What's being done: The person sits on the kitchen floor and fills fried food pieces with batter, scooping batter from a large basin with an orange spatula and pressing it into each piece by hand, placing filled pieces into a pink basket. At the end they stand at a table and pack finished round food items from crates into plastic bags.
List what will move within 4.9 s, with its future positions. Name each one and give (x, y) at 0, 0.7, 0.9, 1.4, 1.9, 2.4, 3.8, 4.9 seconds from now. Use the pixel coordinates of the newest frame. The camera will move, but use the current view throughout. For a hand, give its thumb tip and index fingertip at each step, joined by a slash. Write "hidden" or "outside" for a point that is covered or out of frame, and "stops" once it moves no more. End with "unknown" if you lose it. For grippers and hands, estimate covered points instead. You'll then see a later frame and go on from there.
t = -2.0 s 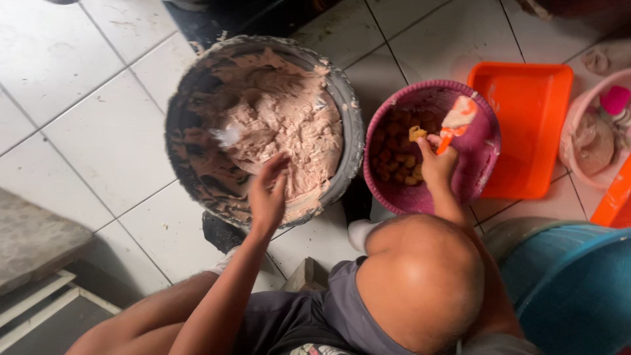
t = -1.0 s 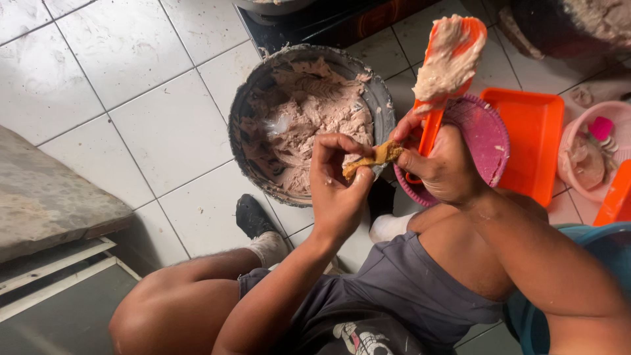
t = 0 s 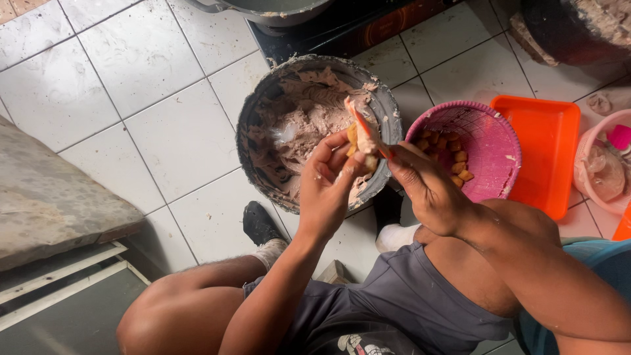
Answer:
orange spatula: (369, 133) (370, 137) (385, 123) (460, 90) (529, 132) (461, 158) (404, 152) (300, 195)
fried tofu piece: (359, 146) (301, 126) hidden hidden hidden hidden hidden hidden
left hand: (357, 156)/(355, 133) (307, 134)/(308, 122) (290, 137)/(298, 138) (265, 42)/(256, 41) (304, 152)/(292, 134) (308, 170)/(304, 161) (417, 177)/(432, 183) (417, 234)/(408, 225)
right hand: (392, 160)/(373, 159) (396, 155)/(398, 135) (411, 147)/(406, 138) (461, 125)/(423, 136) (486, 153)/(483, 156) (455, 174)/(461, 175) (422, 183)/(423, 170) (311, 198)/(309, 196)

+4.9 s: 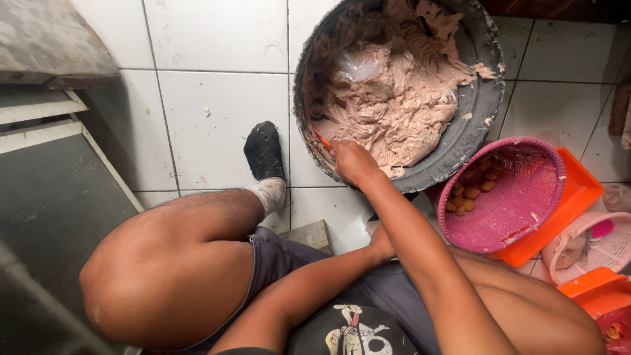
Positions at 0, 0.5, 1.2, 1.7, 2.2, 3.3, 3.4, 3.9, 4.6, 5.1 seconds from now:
orange spatula: (323, 142) (316, 136) (594, 142) (596, 175) outside (606, 180) (578, 181) (576, 192) (625, 182) outside
fried tofu piece: hidden (410, 220) (516, 162) (531, 209) (517, 214) (508, 199) (496, 169) (554, 242) (421, 92) outside
left hand: (415, 236)/(407, 221) (421, 238)/(416, 220) (500, 171)/(506, 161) (522, 217)/(510, 216) (496, 223)/(510, 219) (512, 193)/(507, 184) (507, 171)/(499, 161) (567, 271)/(588, 156) (431, 113)/(431, 94) outside
right hand: (335, 152)/(332, 147) (328, 159)/(322, 162) (536, 195)/(538, 190) (514, 235)/(549, 215) (541, 258)/(564, 235) (548, 236)/(539, 219) (557, 232)/(520, 222) (577, 237)/(583, 219) (614, 230)/(621, 214) outside/(625, 218)

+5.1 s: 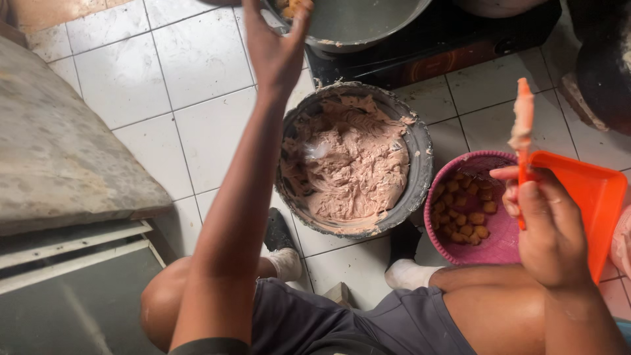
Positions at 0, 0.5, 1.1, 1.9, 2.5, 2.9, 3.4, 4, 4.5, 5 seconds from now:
orange spatula: (523, 138) (555, 185) (486, 204) (505, 141) (363, 183) (328, 184) (315, 185) (295, 155) (339, 127) (409, 165)
fried tofu piece: hidden hidden hidden (440, 197) (270, 183) (281, 196) (280, 195) (282, 194) (310, 146) (370, 174)
left hand: (307, 11)/outside (327, 148)/(320, 123) (365, 186)/(366, 167) (436, 205)/(437, 202) (269, 183)/(270, 187) (281, 195)/(282, 196) (282, 192)/(281, 195) (284, 191)/(284, 195) (301, 150)/(307, 149) (376, 196)/(370, 156)
right hand: (527, 180)/(499, 175) (515, 206)/(520, 209) (474, 220)/(479, 219) (453, 209)/(458, 194) (380, 194)/(374, 187) (334, 199)/(331, 194) (315, 194)/(311, 191) (291, 169)/(288, 160) (367, 143)/(356, 166) (441, 188)/(443, 176)

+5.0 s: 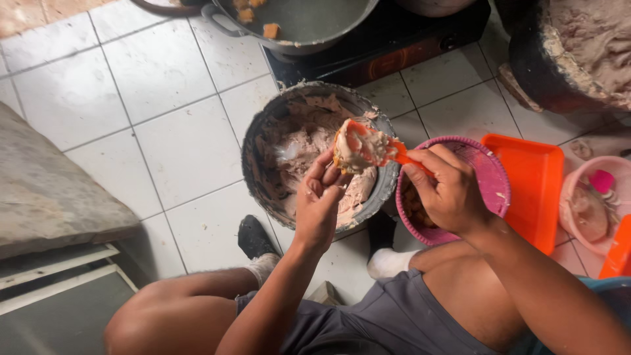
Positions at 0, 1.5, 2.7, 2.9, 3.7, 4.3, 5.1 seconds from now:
orange spatula: (377, 149) (461, 116) (452, 195) (459, 192) (517, 124) (448, 129) (408, 152)
fried tofu piece: (341, 162) (297, 87) hidden hidden hidden hidden hidden
fried tofu piece: hidden hidden hidden hidden (457, 187) (406, 188) (374, 170)
left hand: (349, 182)/(340, 145) (305, 104)/(276, 105) (335, 207)/(335, 197) (345, 210)/(347, 199) (433, 196)/(439, 173) (405, 194)/(399, 189) (373, 164)/(369, 160)
right hand: (408, 166)/(409, 156) (465, 155)/(442, 163) (447, 215)/(454, 212) (453, 211)/(454, 209) (477, 184)/(476, 167) (419, 184)/(417, 174) (424, 178)/(404, 179)

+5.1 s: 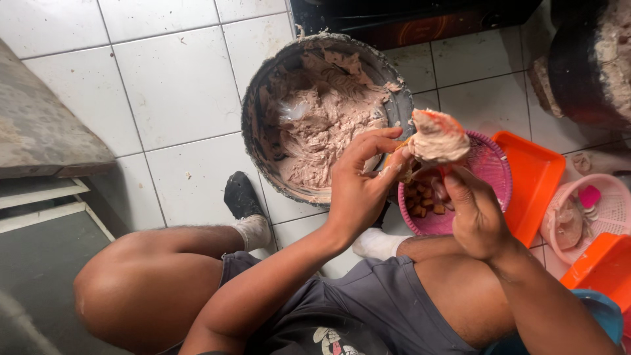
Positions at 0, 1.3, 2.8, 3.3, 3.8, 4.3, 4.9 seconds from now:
orange spatula: (441, 143) (430, 160) (617, 153) (449, 170) (469, 159) (524, 120) (460, 111)
fried tofu piece: (404, 158) (368, 131) hidden hidden hidden hidden hidden
fried tofu piece: hidden hidden hidden hidden (440, 173) (449, 156) (409, 165)
left hand: (405, 151)/(400, 145) (374, 149)/(369, 116) (219, 127)/(218, 134) (219, 132)/(219, 156) (312, 135)/(315, 125) (450, 167)/(446, 154) (406, 166)/(403, 169)
right hand: (452, 176)/(427, 170) (441, 185)/(449, 168) (583, 173)/(567, 180) (430, 183)/(433, 179) (442, 172)/(444, 168) (469, 165)/(469, 151) (428, 163)/(426, 157)

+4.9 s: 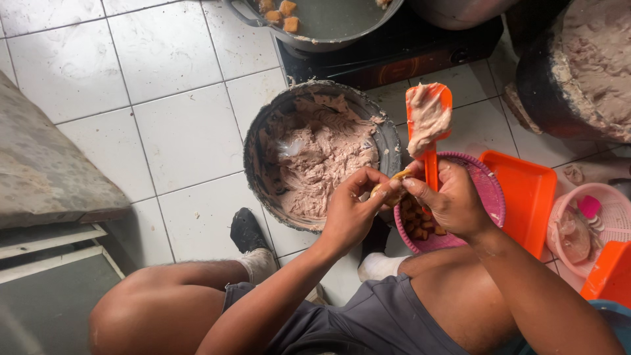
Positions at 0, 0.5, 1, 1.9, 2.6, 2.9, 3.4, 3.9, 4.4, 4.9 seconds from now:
orange spatula: (430, 133) (393, 154) (408, 156) (386, 166) (427, 147) (546, 132) (471, 197) (435, 188) (467, 174) (353, 176)
fried tofu piece: (392, 183) (384, 170) (388, 171) (353, 162) hidden hidden hidden hidden hidden hidden
fried tofu piece: hidden hidden hidden hidden hidden hidden hidden hidden (436, 193) (302, 211)
left hand: (390, 185)/(388, 188) (388, 176)/(381, 161) (398, 186)/(368, 132) (355, 168)/(346, 150) (283, 56)/(265, 51) (258, 131)/(238, 128) (211, 174)/(220, 188) (248, 168)/(243, 155) (401, 209)/(393, 191) (307, 205)/(302, 204)
right hand: (409, 181)/(408, 175) (417, 184)/(399, 182) (425, 178)/(424, 168) (410, 190)/(401, 189) (447, 179)/(426, 181) (522, 172)/(493, 172) (445, 212)/(447, 210) (431, 198)/(439, 192) (449, 198)/(448, 192) (367, 189)/(361, 175)

